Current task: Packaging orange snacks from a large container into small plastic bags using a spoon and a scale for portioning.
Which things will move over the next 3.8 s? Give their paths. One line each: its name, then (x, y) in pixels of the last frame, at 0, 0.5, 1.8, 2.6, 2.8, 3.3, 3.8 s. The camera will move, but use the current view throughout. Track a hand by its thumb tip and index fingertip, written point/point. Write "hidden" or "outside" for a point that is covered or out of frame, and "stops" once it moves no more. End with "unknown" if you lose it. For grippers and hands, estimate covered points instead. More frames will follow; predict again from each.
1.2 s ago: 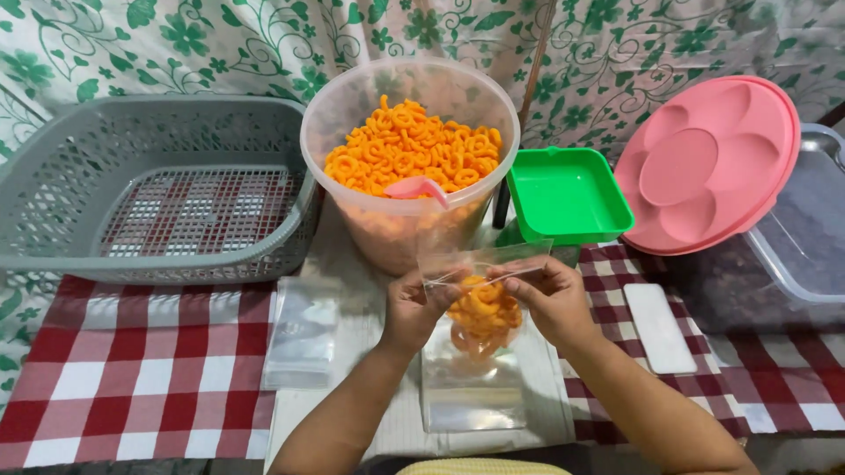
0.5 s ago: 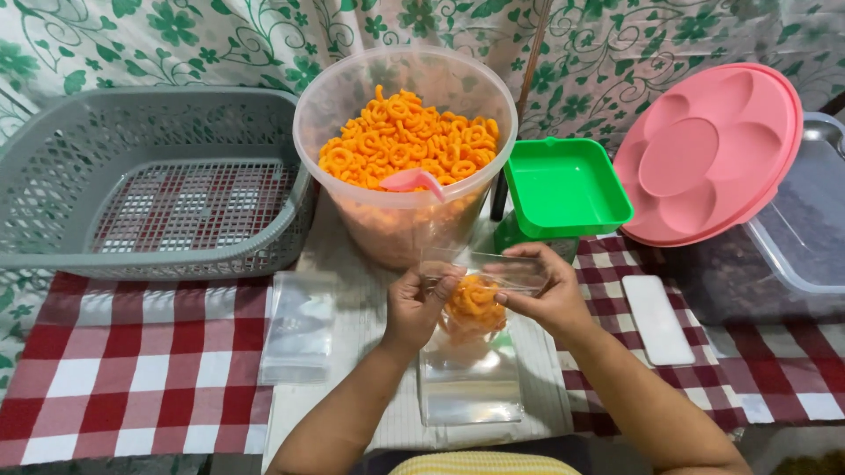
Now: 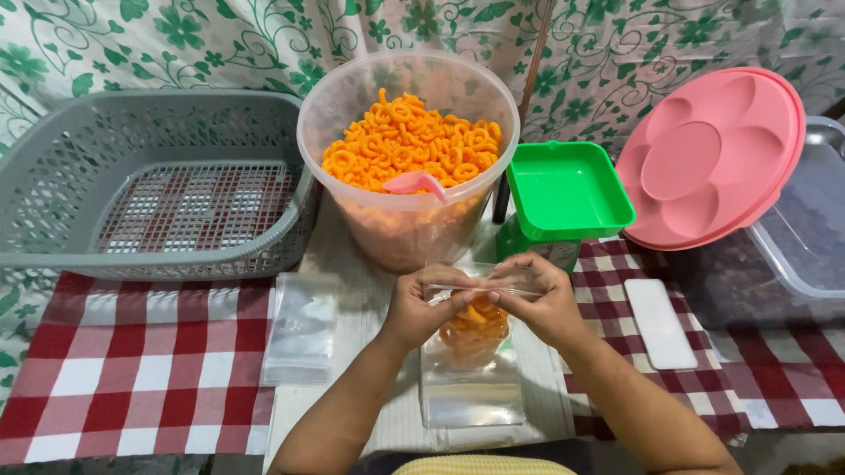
small clear plastic bag of orange snacks: (475, 314) (473, 315) (479, 314) (481, 306) (488, 305) (482, 306) (447, 319)
left hand: (477, 299)/(473, 285) (474, 296)/(472, 284) (478, 295)/(474, 288) (455, 293)/(455, 284) (448, 291)/(443, 284) (439, 289)/(433, 285) (404, 296)/(407, 296)
right hand: (485, 299)/(495, 271) (480, 297)/(494, 270) (482, 293)/(512, 272) (512, 291)/(534, 266) (522, 288)/(543, 265) (527, 288)/(544, 267) (506, 307)/(500, 279)

